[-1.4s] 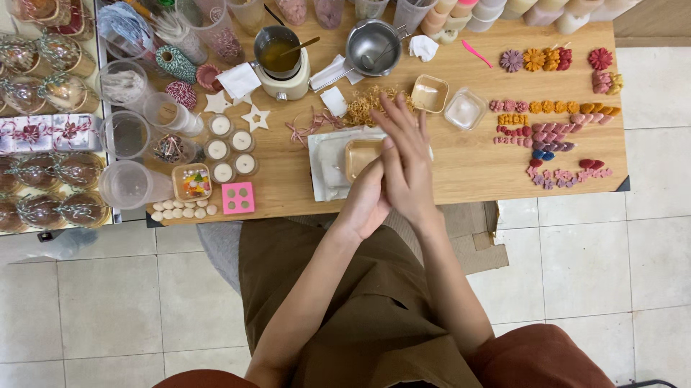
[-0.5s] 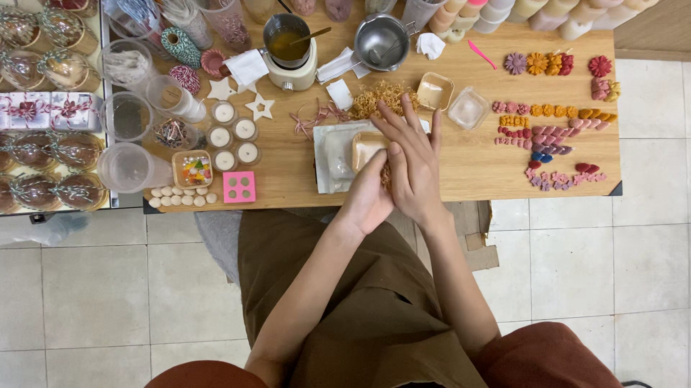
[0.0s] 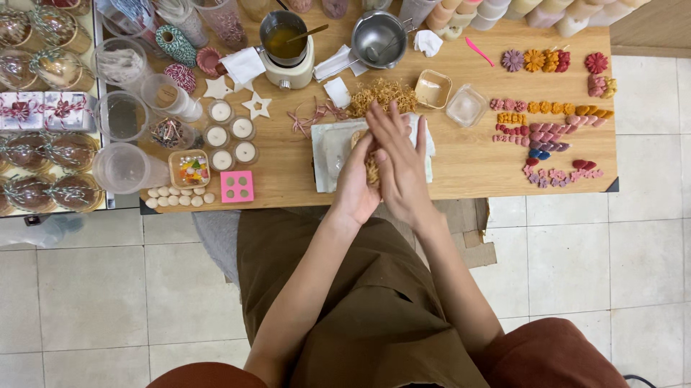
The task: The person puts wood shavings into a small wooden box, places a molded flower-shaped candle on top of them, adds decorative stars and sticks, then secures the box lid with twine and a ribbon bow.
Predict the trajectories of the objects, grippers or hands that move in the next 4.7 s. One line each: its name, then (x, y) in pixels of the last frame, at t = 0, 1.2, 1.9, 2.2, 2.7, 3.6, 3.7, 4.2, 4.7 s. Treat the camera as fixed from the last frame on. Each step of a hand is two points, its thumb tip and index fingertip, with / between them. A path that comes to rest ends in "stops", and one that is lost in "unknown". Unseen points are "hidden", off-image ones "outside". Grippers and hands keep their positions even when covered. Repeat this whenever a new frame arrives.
clump of wood shavings: (370, 164) (381, 139) (378, 147) (372, 147) (375, 149) (371, 159) (376, 164) (351, 160) (351, 160)
left hand: (367, 135)/(393, 123) (382, 151)/(373, 119) (367, 151)/(362, 143) (365, 153)/(357, 138) (370, 168)/(365, 160) (384, 179)/(369, 150) (392, 177)/(382, 140) (458, 191)/(454, 157) (446, 198)/(441, 168)
right hand: (380, 148)/(365, 114) (397, 151)/(400, 125) (392, 151)/(394, 136) (384, 152)/(389, 129) (385, 160)/(382, 151) (384, 164)/(382, 147) (390, 163)/(389, 147) (522, 108)/(525, 104) (513, 68)/(519, 71)

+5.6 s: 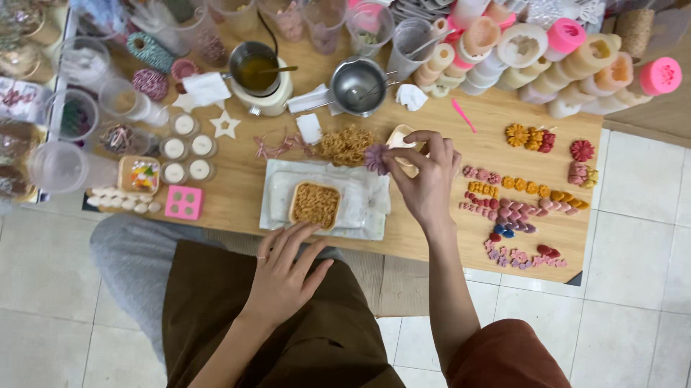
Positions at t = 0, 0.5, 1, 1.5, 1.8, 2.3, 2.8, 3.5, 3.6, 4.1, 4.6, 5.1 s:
purple flower-shaped candle: (378, 158) (310, 201) (325, 198) stops
pink ribbon bow: (265, 148) (265, 148) (265, 148) (266, 137) (266, 141) (278, 186) (336, 179) (327, 183) (329, 183) (332, 185) stops
left hand: (329, 263)/(322, 243) (288, 272)/(281, 259) (252, 243)/(247, 229) (262, 146)/(250, 138) (259, 148)/(254, 148) (275, 205)/(271, 203) (284, 214)/(277, 202) (290, 212)/(284, 201) (290, 212)/(284, 199) (298, 210)/(293, 202) stops
right hand: (388, 165)/(392, 157) (307, 208)/(309, 203) (313, 210)/(315, 198) (345, 219)/(347, 210) (354, 223)/(355, 215) (284, 222)/(278, 202) (339, 198)/(339, 191) (333, 191)/(336, 185) (339, 190)/(342, 180) (348, 210)/(352, 202) (339, 209)/(342, 203) (348, 211)/(353, 208)

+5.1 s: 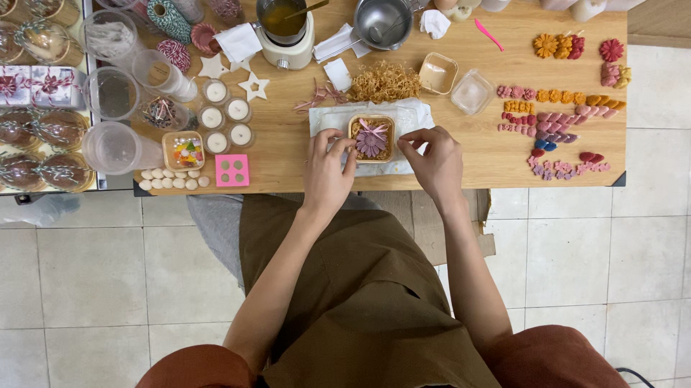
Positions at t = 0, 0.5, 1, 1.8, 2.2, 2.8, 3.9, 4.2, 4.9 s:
small round brown tag: hidden hidden hidden hidden hidden (349, 157) (377, 152) stops
left hand: (354, 152)/(351, 145) (331, 151)/(324, 132) (173, 78)/(163, 68) (160, 56)/(154, 52) (142, 51)/(137, 49) (337, 158)/(335, 150) (360, 162)/(357, 147) (362, 163)/(362, 146) (367, 170)/(365, 149)
right hand: (403, 141)/(406, 139) (393, 142)/(392, 131) (379, 136)/(377, 126) (384, 133)/(383, 124) (397, 134)/(397, 125) (373, 170)/(372, 154) (391, 150)/(392, 146) (391, 154)/(394, 148) (417, 140)/(419, 133)

